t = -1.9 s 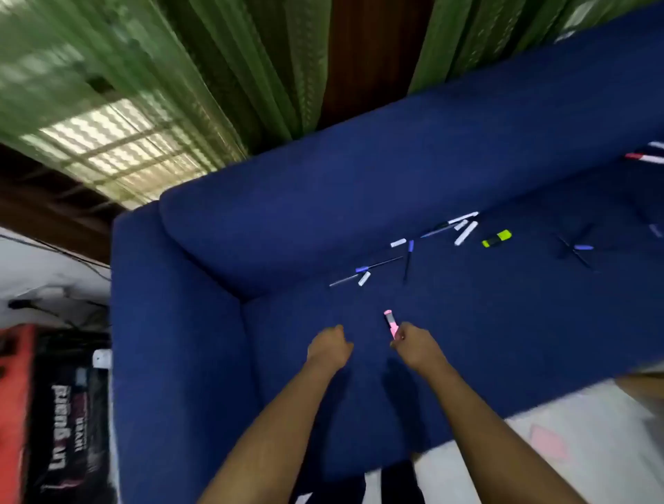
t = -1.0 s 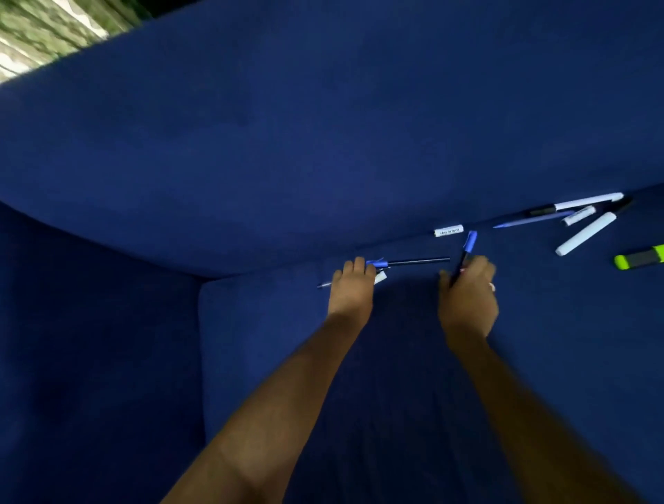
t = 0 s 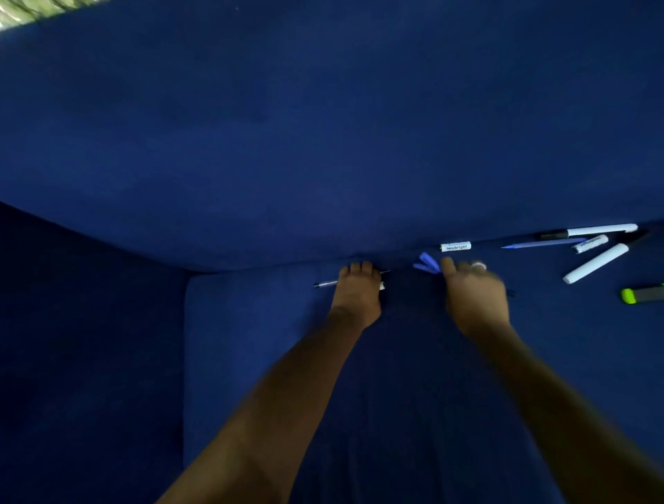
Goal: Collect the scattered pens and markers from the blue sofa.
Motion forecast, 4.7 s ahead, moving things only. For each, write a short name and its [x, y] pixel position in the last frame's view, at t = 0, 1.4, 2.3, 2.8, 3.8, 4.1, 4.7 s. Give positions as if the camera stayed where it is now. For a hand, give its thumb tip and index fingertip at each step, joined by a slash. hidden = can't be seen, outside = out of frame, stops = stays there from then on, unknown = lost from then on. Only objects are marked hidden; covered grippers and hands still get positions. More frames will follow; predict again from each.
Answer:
pink highlighter: hidden outside outside outside [658, 265] [651, 266] hidden
black pen with blue cap: [436, 266] outside outside outside [598, 230] [589, 240] [655, 317]
clear ballpoint pen: [330, 283] outside outside [611, 282] [526, 278] [567, 315] outside
small white battery: [381, 286] [562, 417] [629, 329] hidden hidden hidden hidden
small white battery: [455, 246] outside hidden hidden hidden hidden hidden
small white battery: [590, 243] [590, 243] [590, 243] [590, 243] [523, 277] [504, 287] [589, 338]
thin blue pen: [543, 243] [543, 243] [543, 243] [543, 243] [543, 255] [505, 271] [587, 320]
white marker with black cap: [589, 231] [589, 231] [589, 231] [589, 231] [619, 228] [623, 231] hidden
white marker with black cap: [603, 260] [603, 260] [603, 260] [624, 255] [528, 266] [501, 270] [568, 297]
yellow-green highlighter: [643, 295] [643, 295] [643, 295] [628, 296] [570, 248] [566, 257] [616, 330]
left hand: [371, 292]/[371, 272] [578, 462]/[617, 486] outside/[652, 333] [609, 268]/[596, 257] [529, 288]/[524, 253] [515, 277]/[489, 277] [611, 338]/[609, 338]
right hand: [463, 289]/[454, 267] [613, 451]/[648, 476] outside [663, 300]/[651, 278] [607, 249]/[594, 232] [604, 253]/[586, 243] [645, 329]/[632, 322]

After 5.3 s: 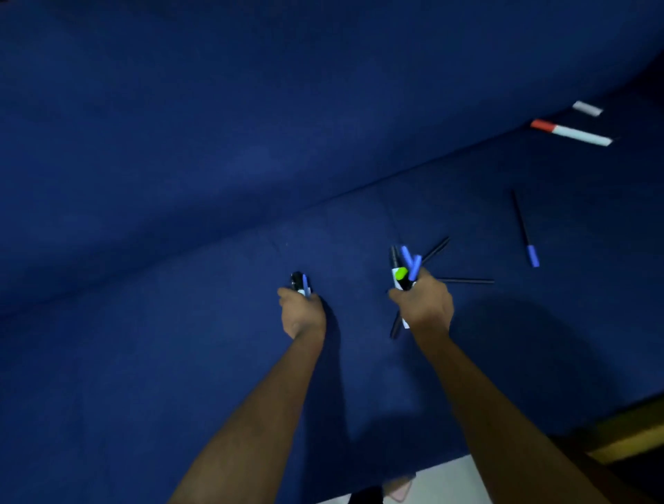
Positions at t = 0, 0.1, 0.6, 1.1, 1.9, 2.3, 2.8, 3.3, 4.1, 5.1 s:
pink highlighter: hidden hidden [499, 313] [437, 323] [548, 255] [606, 219] [594, 151] [600, 156] [627, 151] hidden
black pen with blue cap: [409, 262] [436, 251] [432, 275] [390, 271] [530, 214] [555, 159] [533, 126] [535, 129] [561, 113] outside
clear ballpoint pen: [312, 327] [319, 325] [354, 312] hidden hidden hidden hidden hidden hidden hidden
thin blue pen: [306, 284] [326, 284] [407, 273] [368, 294] [492, 215] [476, 189] [471, 196] [469, 198] [468, 197] [547, 385]
white marker with black cap: [298, 284] [320, 284] [399, 276] [360, 296] [484, 217] hidden hidden hidden hidden [505, 445]
yellow-green highlighter: [402, 274] [429, 268] [435, 294] [384, 285] [494, 211] [551, 172] [531, 136] [533, 142] [559, 124] hidden
black pen: [433, 251] [433, 251] [421, 255] [371, 273] [489, 202] [481, 182] [476, 188] [475, 191] [473, 191] [554, 348]
black pen with blue cap: [462, 281] [462, 281] [424, 291] hidden hidden hidden hidden hidden hidden hidden
black pen with blue cap: [525, 229] [525, 229] [525, 229] [525, 229] [517, 208] hidden hidden hidden hidden hidden
left hand: [308, 292]/[295, 295] [332, 289]/[321, 293] [412, 281]/[391, 284] [378, 306]/[369, 313] [492, 236]/[480, 231] [492, 211]/[473, 215] [485, 216]/[465, 219] [484, 219]/[467, 222] [475, 218]/[463, 219] [577, 398]/[533, 420]
right hand: [394, 286]/[406, 277] [428, 278]/[440, 269] [456, 286]/[447, 281] [402, 293]/[400, 280] [526, 244]/[534, 240] [565, 183]/[571, 176] [555, 135]/[552, 132] [553, 153]/[555, 140] [584, 139]/[584, 123] [594, 430]/[626, 408]

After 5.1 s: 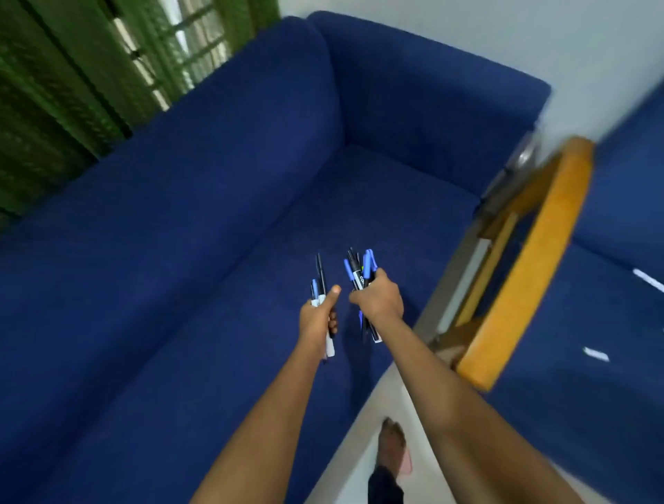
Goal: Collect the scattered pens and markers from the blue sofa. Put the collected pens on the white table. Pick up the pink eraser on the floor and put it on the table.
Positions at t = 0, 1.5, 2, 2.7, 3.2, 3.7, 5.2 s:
black pen with blue cap: [370, 268] outside outside outside outside outside hidden
thin blue pen: [314, 290] outside outside outside outside outside hidden
white marker with black cap: [325, 327] outside outside outside outside outside hidden
black pen: [321, 276] outside outside outside outside outside hidden
left hand: [339, 290]/[326, 309] outside outside outside outside outside [390, 493]/[385, 480]
right hand: [351, 297]/[365, 282] outside outside outside outside outside outside/[418, 487]

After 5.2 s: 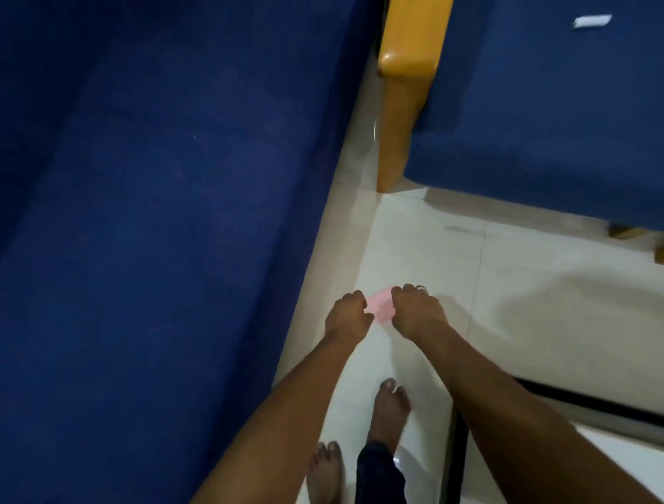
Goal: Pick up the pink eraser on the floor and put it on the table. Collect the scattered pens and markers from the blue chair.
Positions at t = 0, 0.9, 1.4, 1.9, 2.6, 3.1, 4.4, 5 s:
flat pink rectangular eraser: [381, 304] [388, 306] [599, 364] outside hidden hidden hidden hidden
small white battery: [592, 21] [592, 21] [592, 21] [592, 21] [592, 21] [592, 21] outside outside
left hand: [370, 312]/[362, 304] [396, 328]/[372, 296] [544, 369]/[523, 319] outside outside [647, 13]/[624, 16] outside/[590, 9] outside
right hand: [402, 306]/[400, 291] [402, 295]/[414, 288] outside outside outside outside outside outside

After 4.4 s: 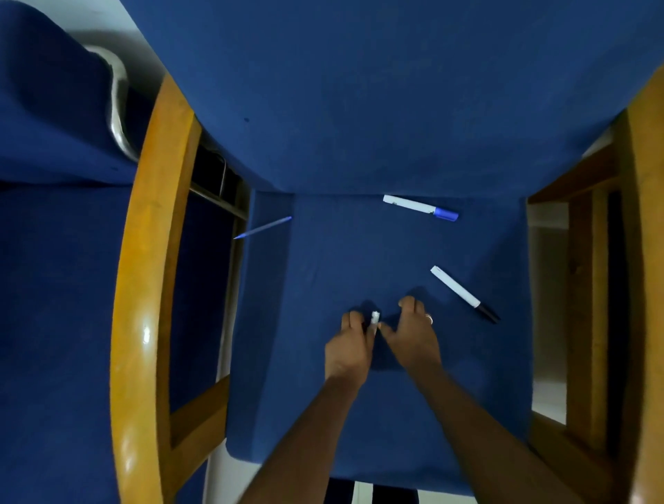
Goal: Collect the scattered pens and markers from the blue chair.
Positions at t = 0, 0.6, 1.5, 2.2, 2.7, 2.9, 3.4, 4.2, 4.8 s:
small white battery: [375, 318] [341, 291] [298, 242] [348, 340] outside outside hidden hidden hidden
white marker with black cap: [464, 294] [447, 275] [405, 266] [389, 370] outside outside outside outside outside
white marker with blue cap: [420, 208] [420, 208] [399, 254] [382, 341] outside outside outside outside outside
thin blue pen: [264, 228] [264, 228] [308, 261] [365, 353] outside outside outside outside hidden
left hand: [373, 324]/[358, 323] [344, 296]/[347, 295] [307, 240]/[309, 255] [360, 352]/[375, 351] outside outside outside outside outside
right hand: [382, 323]/[399, 306] [446, 287]/[443, 266] [386, 254]/[388, 255] [355, 337]/[362, 345] outside outside outside outside outside

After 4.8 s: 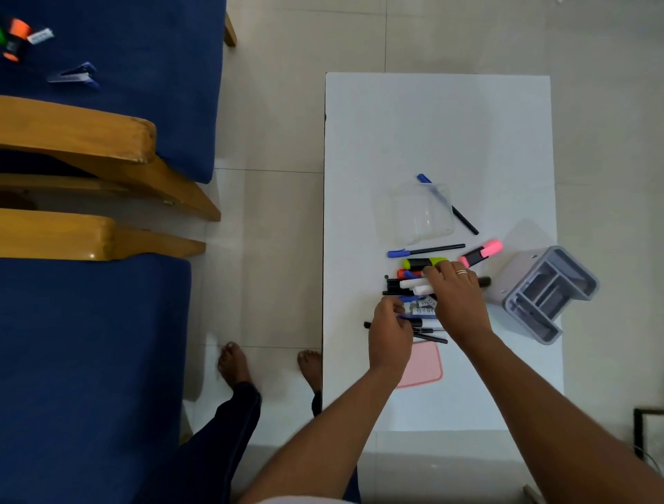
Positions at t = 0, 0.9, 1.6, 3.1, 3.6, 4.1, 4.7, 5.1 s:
small blue and silver stapler: [74, 76] [74, 76] [61, 78] hidden hidden [45, 28] outside outside
orange highlighter: [16, 40] [16, 40] [16, 40] [46, 58] [51, 58] [49, 55] outside outside
green highlighter: outside outside outside outside outside [15, 32] outside outside
left hand: [402, 321]/[404, 306] outside/[11, 75] [0, 66]/outside [36, 62]/[19, 57] [44, 70]/[28, 63] [37, 67]/[48, 69] outside outside
right hand: [453, 301]/[435, 278] [118, 88]/[91, 68] [39, 64]/[30, 52] outside outside [7, 57]/[13, 52] outside outside

